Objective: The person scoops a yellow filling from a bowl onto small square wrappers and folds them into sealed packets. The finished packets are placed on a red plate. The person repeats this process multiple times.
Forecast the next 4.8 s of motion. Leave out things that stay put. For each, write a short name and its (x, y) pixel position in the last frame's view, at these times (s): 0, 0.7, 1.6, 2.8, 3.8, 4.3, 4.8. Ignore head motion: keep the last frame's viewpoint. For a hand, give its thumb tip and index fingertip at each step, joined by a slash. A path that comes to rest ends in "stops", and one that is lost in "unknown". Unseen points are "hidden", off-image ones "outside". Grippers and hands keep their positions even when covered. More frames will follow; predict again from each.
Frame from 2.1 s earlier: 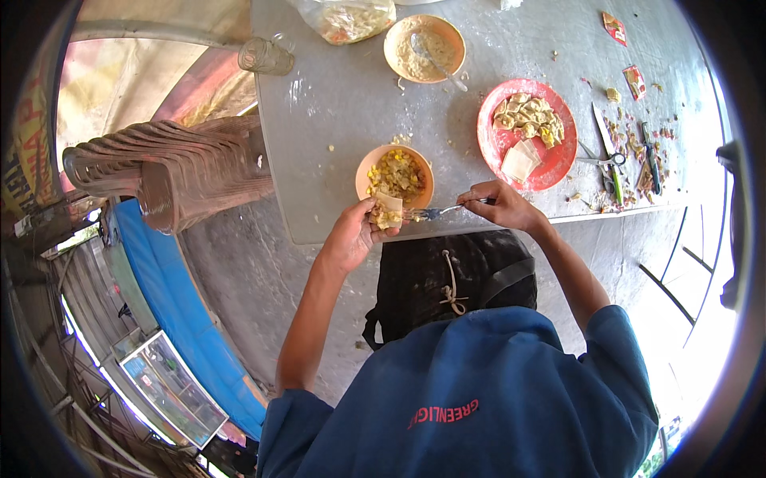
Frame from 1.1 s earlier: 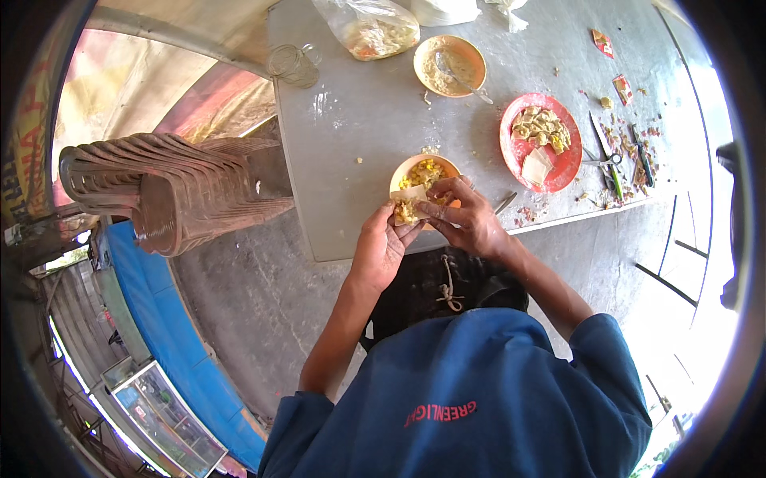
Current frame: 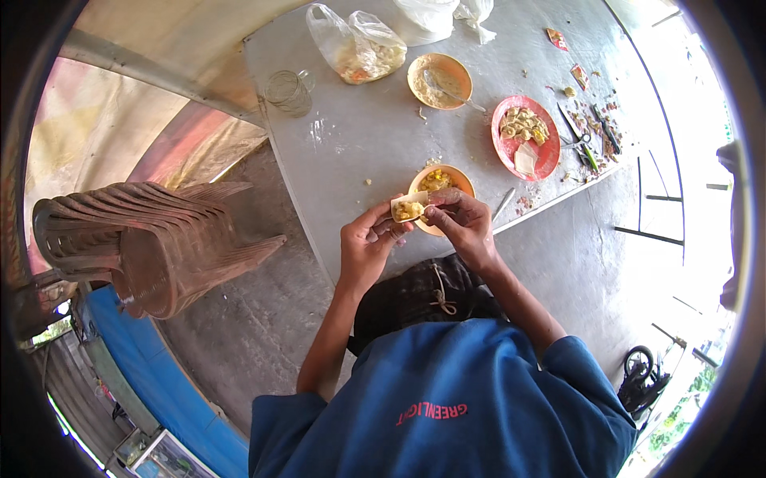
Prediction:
square wrapper with yellow filling: (409, 209) (421, 199) (436, 192) (430, 157) (430, 154) (434, 115) (406, 146)
left hand: (408, 224)/(399, 194) (425, 214)/(406, 191) (430, 207)/(415, 190) (432, 171)/(410, 158) (434, 162)/(418, 154) (439, 126)/(422, 113) (414, 158)/(391, 143)
right hand: (428, 214)/(426, 201) (436, 198)/(434, 188) (461, 197)/(441, 187) (460, 160)/(455, 141) (476, 97)/(454, 93) (482, 118)/(461, 92) (468, 165)/(448, 148)

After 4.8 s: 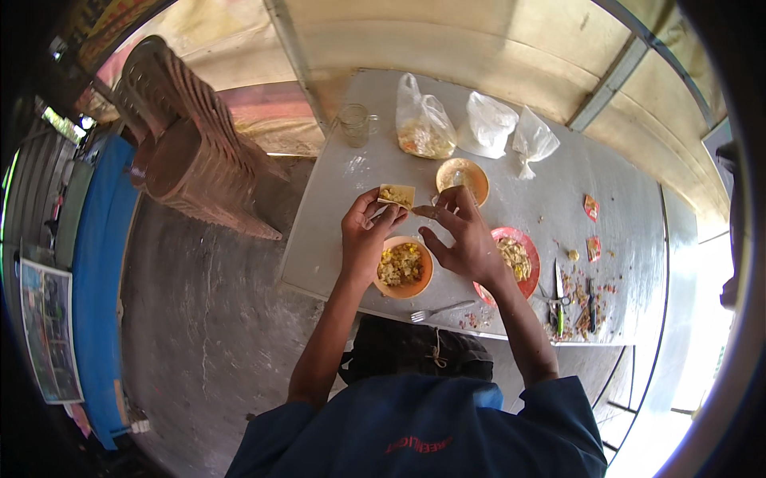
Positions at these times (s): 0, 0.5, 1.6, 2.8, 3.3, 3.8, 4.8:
square wrapper with yellow filling: (396, 196) (394, 217) (368, 243) (346, 257) (357, 254) (394, 254) (432, 353)
left hand: (395, 205)/(389, 190) (387, 222)/(389, 211) (356, 250)/(364, 224) (338, 246)/(362, 248) (344, 241)/(368, 244) (381, 242)/(397, 242) (406, 356)/(428, 339)
right hand: (428, 234)/(419, 209) (428, 244)/(411, 210) (403, 250)/(381, 225) (375, 274)/(353, 249) (390, 264)/(371, 240) (463, 218)/(468, 196) (471, 392)/(443, 337)

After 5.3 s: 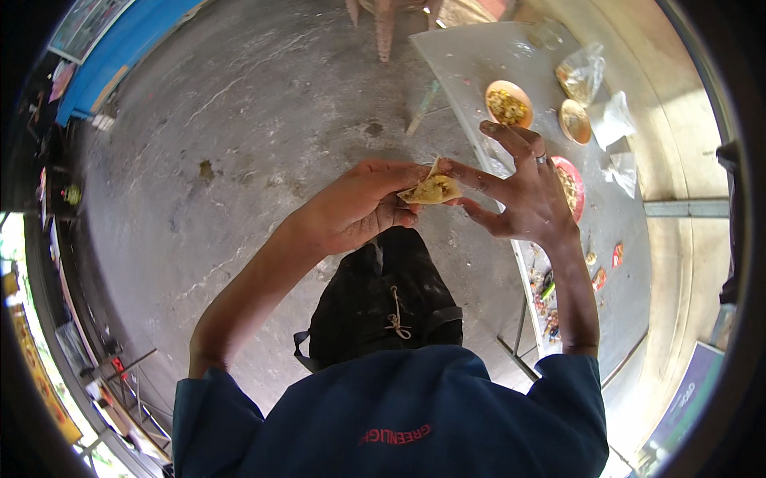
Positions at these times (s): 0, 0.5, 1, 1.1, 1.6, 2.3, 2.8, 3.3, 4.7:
square wrapper with yellow filling: (432, 188) (419, 171) (488, 105) (504, 93) (540, 81) (552, 59) (553, 63) (543, 55) (542, 80)
left hand: (413, 162)/(439, 176) (405, 148)/(420, 154) (477, 80)/(487, 99) (495, 76)/(500, 90) (527, 73)/(530, 73) (541, 50)/(550, 54) (545, 54)/(557, 59) (533, 46)/(544, 48) (529, 71)/(541, 74)
right hand: (471, 201)/(446, 169) (441, 187)/(442, 166) (500, 121)/(515, 102) (513, 108)/(530, 96) (546, 92)/(559, 95) (552, 67)/(567, 70) (547, 66)/(564, 73) (543, 60)/(556, 69) (544, 94)/(557, 98)

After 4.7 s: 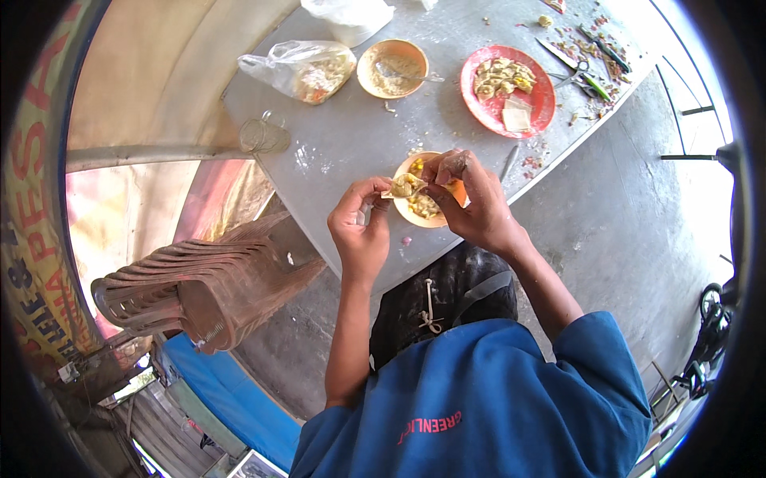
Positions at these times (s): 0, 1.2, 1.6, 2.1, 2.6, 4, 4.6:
square wrapper with yellow filling: (403, 188) (496, 125) (494, 110) stops
left hand: (385, 197)/(387, 184) (488, 138)/(484, 128) (488, 124)/(481, 117) stops
right hand: (431, 187)/(443, 178) (509, 123)/(511, 112) (507, 106)/(510, 103) (509, 111)/(507, 104) (514, 136)/(512, 111) (511, 115)/(514, 106) (511, 114)/(507, 102)

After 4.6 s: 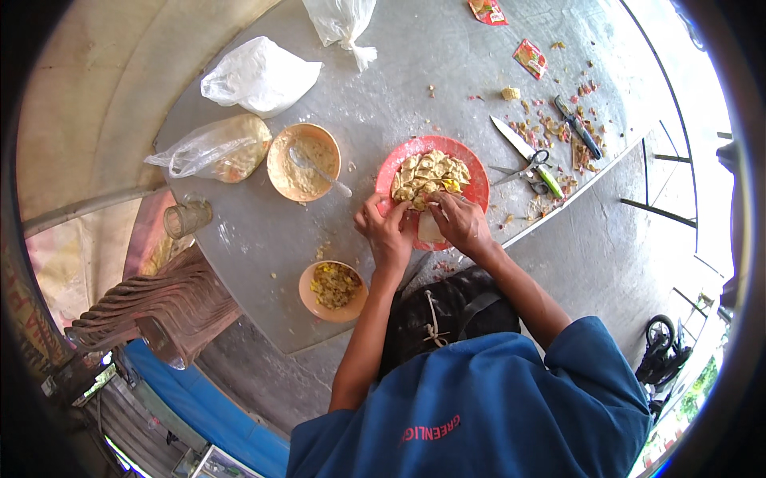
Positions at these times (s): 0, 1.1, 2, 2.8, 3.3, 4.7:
square wrapper with yellow filling: (420, 203) (384, 242) (268, 329) (267, 322) (270, 330) (351, 300)
left hand: (408, 217)/(407, 204) (382, 240)/(379, 225) (281, 313)/(281, 297) (274, 302)/(280, 288) (278, 311)/(282, 297) (343, 286)/(344, 281)
right hand: (436, 209)/(433, 196) (412, 242)/(397, 234) (294, 324)/(267, 311) (294, 315)/(280, 291) (301, 315)/(300, 304) (372, 293)/(383, 278)

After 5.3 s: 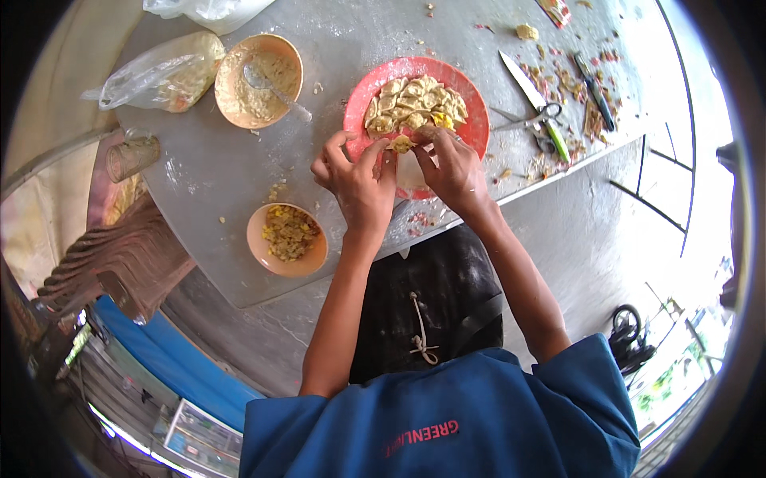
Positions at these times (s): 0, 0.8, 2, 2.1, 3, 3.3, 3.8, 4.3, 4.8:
metal fork: (397, 212) (397, 212) (397, 212) (397, 212) (366, 231) (308, 229) (279, 230) (305, 251) (315, 251)
plain square wrapper: (412, 172) (412, 172) (348, 287) (338, 304) (305, 302) (288, 285) (263, 259) (263, 259) (265, 268)
left hand: (388, 158)/(385, 144) (395, 151)/(383, 142) (346, 288)/(344, 262) (332, 296)/(339, 275) (302, 304)/(307, 287) (286, 290)/(287, 270) (265, 260)/(270, 237) (266, 260)/(273, 236) (268, 268)/(273, 242)
right hand: (421, 147)/(422, 134) (422, 147)/(423, 135) (364, 266)/(359, 244) (357, 282)/(348, 264) (408, 221)/(384, 219) (340, 217)/(325, 210) (311, 223)/(297, 218) (330, 253)/(333, 256) (331, 247)/(341, 238)

